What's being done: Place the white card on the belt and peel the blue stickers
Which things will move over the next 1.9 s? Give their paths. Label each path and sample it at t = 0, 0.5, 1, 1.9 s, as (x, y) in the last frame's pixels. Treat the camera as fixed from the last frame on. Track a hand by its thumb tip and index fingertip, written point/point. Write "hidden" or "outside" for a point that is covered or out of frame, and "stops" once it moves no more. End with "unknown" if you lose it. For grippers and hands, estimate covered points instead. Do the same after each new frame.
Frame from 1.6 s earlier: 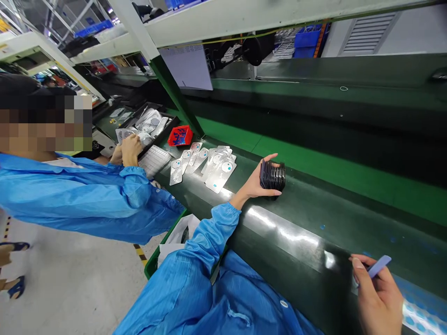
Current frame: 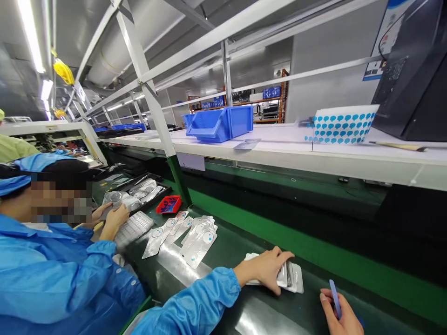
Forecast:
stack of dark phone back covers: (283, 273) (262, 253) (266, 257) (265, 261)
blue tweezers: hidden (281, 263) (282, 267) (270, 250)
left hand: (277, 296)/(293, 255) (271, 277)/(260, 226) (274, 281)/(258, 236) (269, 296)/(266, 250)

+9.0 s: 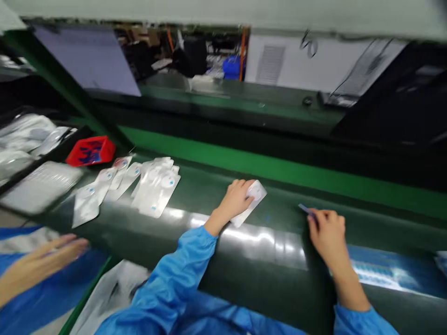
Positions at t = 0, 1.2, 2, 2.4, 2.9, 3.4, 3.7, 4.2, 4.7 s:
blue tweezers: (307, 210) (318, 217) stops
thin wooden-handled pick: hidden hidden (355, 267) (334, 262) (333, 260) (334, 263) (333, 262) (329, 260) (330, 255)
clear strip of blue stickers: (386, 271) (386, 271) (410, 256) (398, 252) (393, 250) (390, 250) stops
left hand: (251, 201)/(255, 185) (296, 252)/(294, 228) (315, 252)/(308, 244) (312, 242)/(305, 247) (312, 246)/(305, 248) (315, 245)/(308, 249) (313, 248)/(310, 253) (314, 249)/(311, 255) (308, 238)/(301, 239)

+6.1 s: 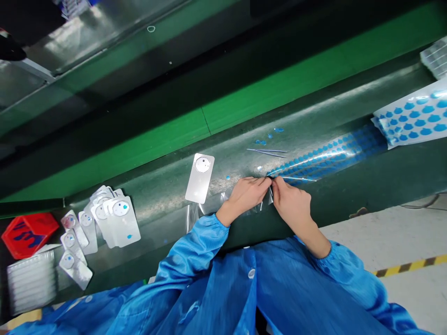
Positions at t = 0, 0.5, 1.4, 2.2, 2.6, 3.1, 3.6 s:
thin wooden-handled pick: (275, 181) (275, 181) (271, 179) (277, 186) (280, 190) (278, 195) (289, 220)
left hand: (263, 186)/(264, 190) (258, 178)/(255, 178) (259, 184)/(260, 188) (263, 184)/(262, 187) (278, 178)/(270, 180) (284, 178)/(283, 185) (282, 168)/(278, 176)
right hand: (274, 184)/(276, 189) (276, 184)/(274, 187) (274, 184)/(273, 188) (275, 188)/(276, 194) (280, 193)/(280, 197) (279, 198)/(281, 202) (294, 220)/(294, 225)

